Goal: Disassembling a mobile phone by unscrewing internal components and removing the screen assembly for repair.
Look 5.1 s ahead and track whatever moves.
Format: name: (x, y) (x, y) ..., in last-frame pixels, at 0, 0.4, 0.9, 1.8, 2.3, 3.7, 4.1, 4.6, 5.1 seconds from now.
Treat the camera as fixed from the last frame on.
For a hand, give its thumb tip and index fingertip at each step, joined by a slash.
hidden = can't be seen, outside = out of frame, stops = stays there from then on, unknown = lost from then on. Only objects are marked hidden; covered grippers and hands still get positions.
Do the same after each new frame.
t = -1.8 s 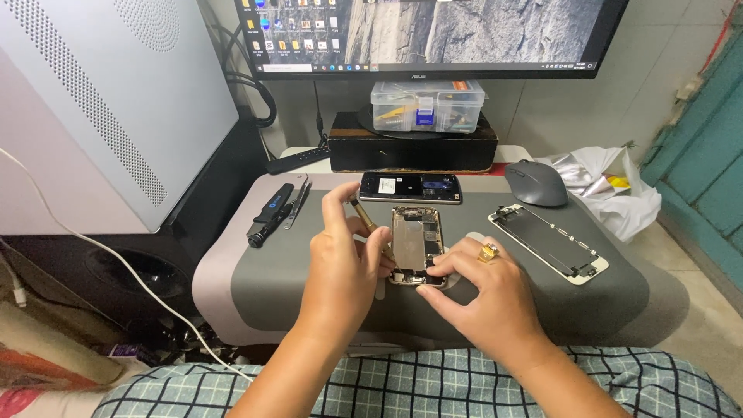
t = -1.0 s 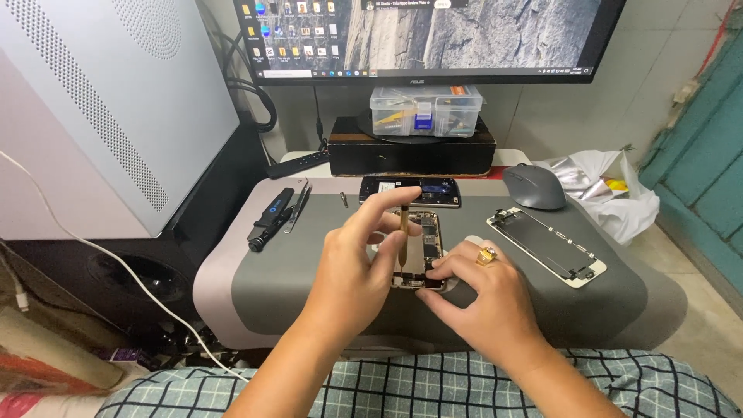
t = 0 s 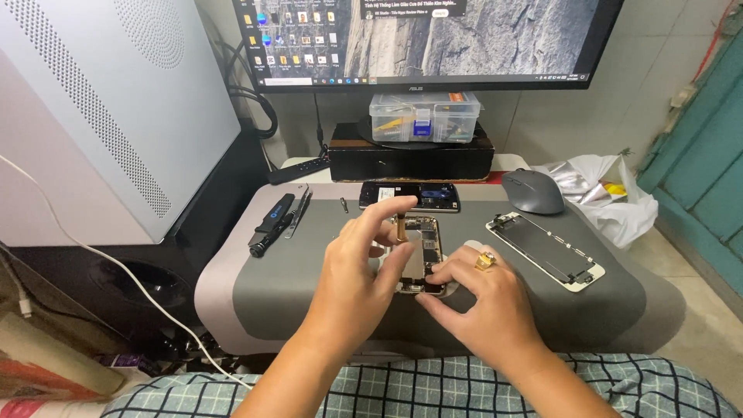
gold precision screwdriver: (402, 240) (402, 242) (404, 239) (367, 233) (354, 229) (342, 218) (355, 224) (357, 226) (369, 235)
left hand: (408, 254)/(412, 203) (391, 250)/(412, 202) (396, 255)/(414, 198) (374, 236)/(339, 188) (357, 231)/(321, 197) (341, 218)/(305, 196) (358, 226)/(318, 184) (361, 226)/(320, 182) (376, 239)/(345, 185)

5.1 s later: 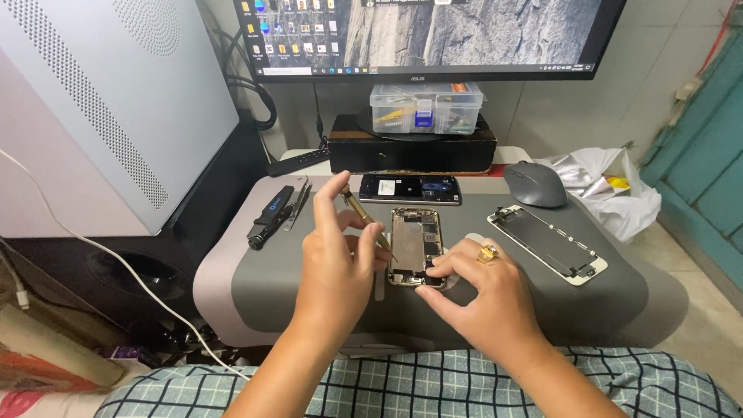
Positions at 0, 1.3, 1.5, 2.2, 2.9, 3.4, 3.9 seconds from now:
gold precision screwdriver: (369, 226) (388, 228) (406, 230) (393, 230) (379, 230) (391, 232) (382, 232)
left hand: (376, 230)/(345, 176) (390, 246)/(386, 186) (402, 251)/(416, 187) (389, 255)/(391, 184) (386, 245)/(367, 184) (393, 251)/(391, 192) (385, 247)/(370, 185)

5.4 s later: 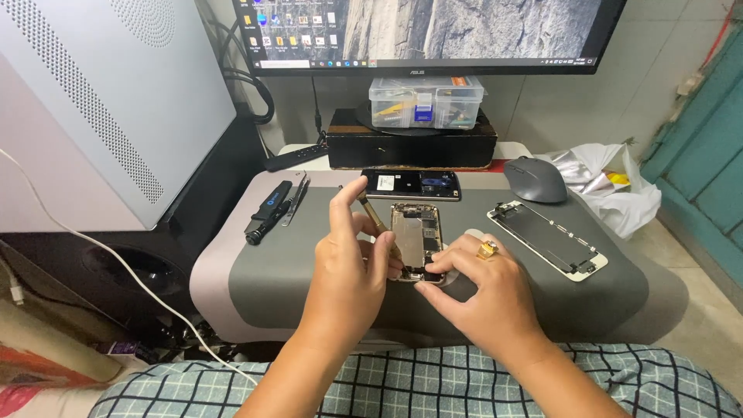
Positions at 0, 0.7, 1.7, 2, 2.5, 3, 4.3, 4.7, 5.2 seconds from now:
gold precision screwdriver: (380, 228) (379, 227) (408, 230) (406, 228) (408, 229) (410, 228) (388, 224) (296, 203) (311, 208)
left hand: (386, 239)/(361, 180) (388, 236)/(361, 181) (401, 236)/(417, 186) (401, 227)/(415, 184) (401, 229)/(418, 185) (400, 234)/(420, 182) (399, 234)/(380, 174) (304, 203)/(266, 172) (319, 207)/(282, 177)

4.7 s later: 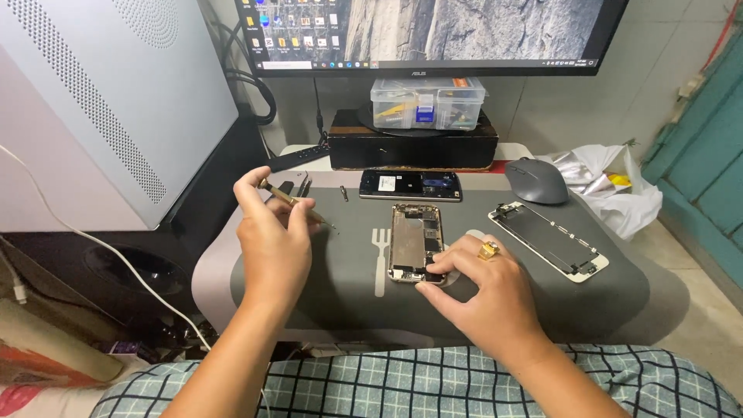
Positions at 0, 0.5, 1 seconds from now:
gold precision screwdriver: (297, 204) (312, 210) (384, 235)
left hand: (304, 205)/(267, 173) (320, 209)/(282, 178) (386, 238)/(356, 202)
right hand: (427, 288)/(435, 278) (429, 279)/(436, 279) (430, 271)/(439, 272)

